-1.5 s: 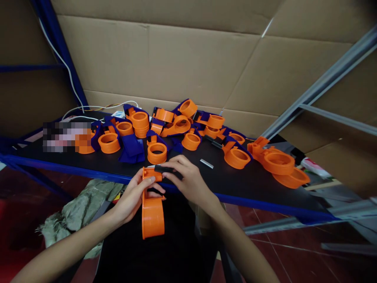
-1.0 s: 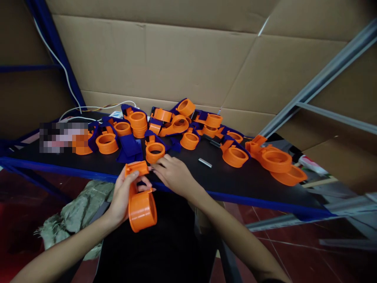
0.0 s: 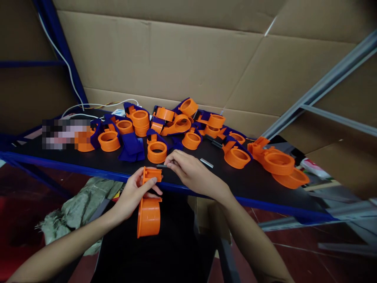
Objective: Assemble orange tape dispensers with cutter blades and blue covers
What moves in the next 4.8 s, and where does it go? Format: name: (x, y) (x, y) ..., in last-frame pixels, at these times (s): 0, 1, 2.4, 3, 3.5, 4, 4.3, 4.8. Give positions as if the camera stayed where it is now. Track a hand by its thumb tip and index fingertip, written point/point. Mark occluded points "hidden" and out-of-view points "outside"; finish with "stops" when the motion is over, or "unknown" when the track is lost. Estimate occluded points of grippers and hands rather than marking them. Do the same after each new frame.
orange tape dispenser body: (150, 206) (146, 208) (141, 215) (145, 212) (145, 203) (146, 208) (146, 211) (148, 211)
black roller: (162, 167) (178, 158) (151, 174) (148, 173) (145, 167) (148, 172) stops
small blue side clip: hidden (177, 145) (179, 146) (168, 173) (164, 166) (168, 172) (170, 179) (171, 172)
left hand: (158, 177)/(158, 171) (155, 174)/(158, 172) (150, 174)/(161, 178) (153, 176)/(159, 168) (150, 171)/(155, 163) (153, 174)/(156, 168) (155, 177)/(157, 169) (153, 175)/(155, 171)
right hand: (169, 166)/(166, 168) (181, 160)/(179, 156) (180, 148)/(178, 141) (169, 174)/(165, 174) (167, 165)/(162, 158) (169, 177)/(162, 161) (166, 180)/(159, 164) (166, 181)/(161, 162)

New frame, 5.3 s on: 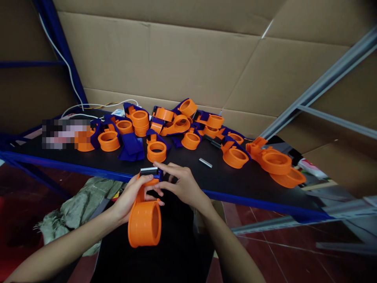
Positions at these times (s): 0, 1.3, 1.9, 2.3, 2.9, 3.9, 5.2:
orange tape dispenser body: (145, 213) (157, 211) (154, 202) (159, 202) (157, 201) (155, 212) (145, 214)
small blue side clip: (159, 175) (165, 177) (157, 180) (147, 176) (133, 171) (146, 178) (147, 180)
left hand: (155, 177)/(152, 176) (149, 179)/(162, 170) (148, 176)/(150, 162) (125, 165)/(152, 156) (136, 167)/(150, 164) (150, 171)/(163, 167) (152, 174)/(157, 173)
right hand: (157, 183)/(154, 163) (161, 187)/(157, 164) (154, 207)/(157, 200) (159, 194)/(153, 196) (172, 170)/(169, 176) (210, 128)/(211, 128) (132, 144)/(134, 137)

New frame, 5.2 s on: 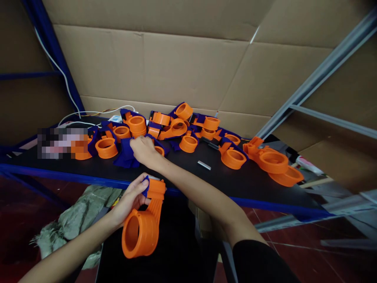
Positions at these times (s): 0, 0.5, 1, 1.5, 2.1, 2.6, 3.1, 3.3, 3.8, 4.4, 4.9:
orange tape dispenser body: (144, 222) (141, 203) (153, 197) (153, 196) (155, 197) (152, 197) (150, 202) (150, 202) (150, 201) (155, 195) (220, 148)
small blue side clip: (145, 186) (127, 175) (130, 177) (129, 176) (132, 178) (136, 203) hidden hidden hidden (129, 177) hidden
blue dispenser cover: (128, 150) (137, 136) (155, 178) (154, 176) (155, 177) (164, 197) (165, 206) (165, 206) (167, 206) (160, 182) (226, 133)
left hand: (150, 180)/(155, 179) (129, 169)/(138, 163) (136, 171)/(135, 165) (135, 171)/(135, 167) (140, 175)/(135, 168) (152, 206)/(142, 171) (153, 226)/(148, 182) (153, 225)/(149, 184) (153, 221)/(149, 179) (138, 175)/(132, 166) (154, 184)/(159, 177)
right hand: (129, 150)/(131, 143) (148, 132)/(148, 133) (165, 181)/(162, 180) (166, 183)/(161, 184) (165, 182)/(161, 185) (160, 191)/(158, 180) (163, 197)/(165, 188) (164, 198)/(167, 189) (164, 195)/(166, 190) (163, 196)/(155, 175) (227, 143)/(228, 137)

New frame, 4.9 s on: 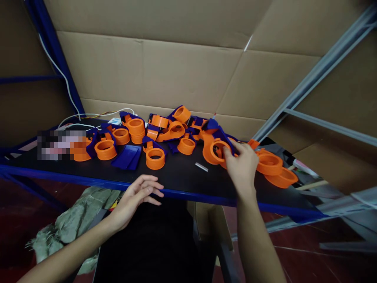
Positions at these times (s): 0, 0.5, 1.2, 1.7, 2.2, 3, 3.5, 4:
orange tape dispenser body: (214, 149) (213, 151) (219, 162) stops
blue dispenser cover: (220, 135) (218, 141) (221, 153) stops
orange tape dispenser body: (267, 161) (267, 161) (267, 161) (267, 161) (216, 184) (159, 210) (154, 217) (155, 219)
serrated metal cutter blade: hidden hidden hidden hidden hidden hidden (197, 164) (190, 169)
left hand: (152, 185)/(157, 178) (158, 191)/(165, 191) (160, 194)/(167, 196) (160, 194)/(166, 195) (162, 195)/(167, 198) (151, 186)/(160, 178) (152, 185)/(160, 182) (155, 187)/(163, 184)
right hand: (223, 145)/(224, 139) (222, 145)/(224, 141) (226, 155)/(233, 149) (231, 146)/(234, 143) unknown

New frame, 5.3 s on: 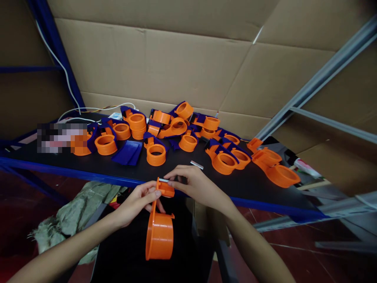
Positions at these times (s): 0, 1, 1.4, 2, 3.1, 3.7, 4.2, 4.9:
orange tape dispenser body: (160, 225) (157, 223) (156, 222) (155, 221) (164, 214) (148, 211) (142, 215) (145, 209)
serrated metal cutter blade: (164, 181) (164, 178) (164, 178) (164, 178) (156, 173) (149, 169) (148, 170) (143, 168)
black roller: hidden hidden hidden (200, 138) (160, 177) (150, 174) (149, 175) (145, 172)
small blue side clip: hidden (174, 144) (174, 144) (174, 144) (174, 144) (174, 144) (171, 155) (165, 169)
left hand: (162, 190)/(168, 186) (159, 186)/(167, 184) (159, 186)/(167, 185) (158, 185)/(166, 184) (157, 184)/(161, 175) (150, 176)/(158, 179) (151, 177)/(158, 183) (149, 175)/(152, 172)
right hand: (169, 181)/(164, 179) (173, 164)/(170, 164) (201, 132)/(200, 132) (195, 135)/(196, 132) (165, 179)/(164, 173) (176, 152)/(173, 147) (174, 157)/(170, 152) (165, 173)/(160, 162)

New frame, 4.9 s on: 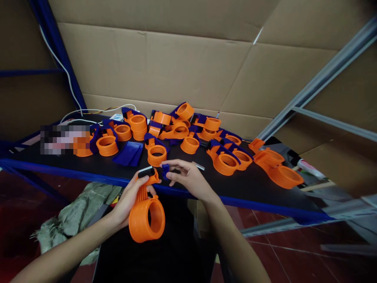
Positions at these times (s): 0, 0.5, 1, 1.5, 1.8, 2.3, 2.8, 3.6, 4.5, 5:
orange tape dispenser body: (147, 210) (145, 214) (145, 218) (145, 216) (150, 227) (155, 217) (156, 207) (143, 206) (144, 216) (145, 222)
black roller: (146, 173) (146, 176) (145, 178) (145, 179) (147, 177) (143, 180) (144, 173) hidden hidden hidden
small blue side clip: (166, 171) (157, 178) (155, 182) (154, 183) (157, 181) (154, 181) (153, 174) hidden hidden (131, 190)
blue dispenser cover: (130, 153) (130, 153) (130, 153) (130, 153) (130, 153) (130, 153) (130, 153) (130, 153) (130, 151) (145, 132)
left hand: (150, 176)/(153, 173) (152, 179)/(153, 175) (151, 181)/(151, 176) (150, 183)/(149, 174) (139, 180)/(155, 172) (133, 185)/(148, 175) (139, 181)/(150, 171) (119, 168)/(143, 164) unknown
right hand: (166, 174)/(161, 163) (159, 183)/(152, 172) (160, 187)/(154, 176) (158, 189)/(153, 177) (162, 189)/(160, 177) (169, 189)/(163, 187) (153, 206)/(152, 206) (157, 181)/(150, 195) (128, 162)/(126, 165) (156, 122)/(151, 120)

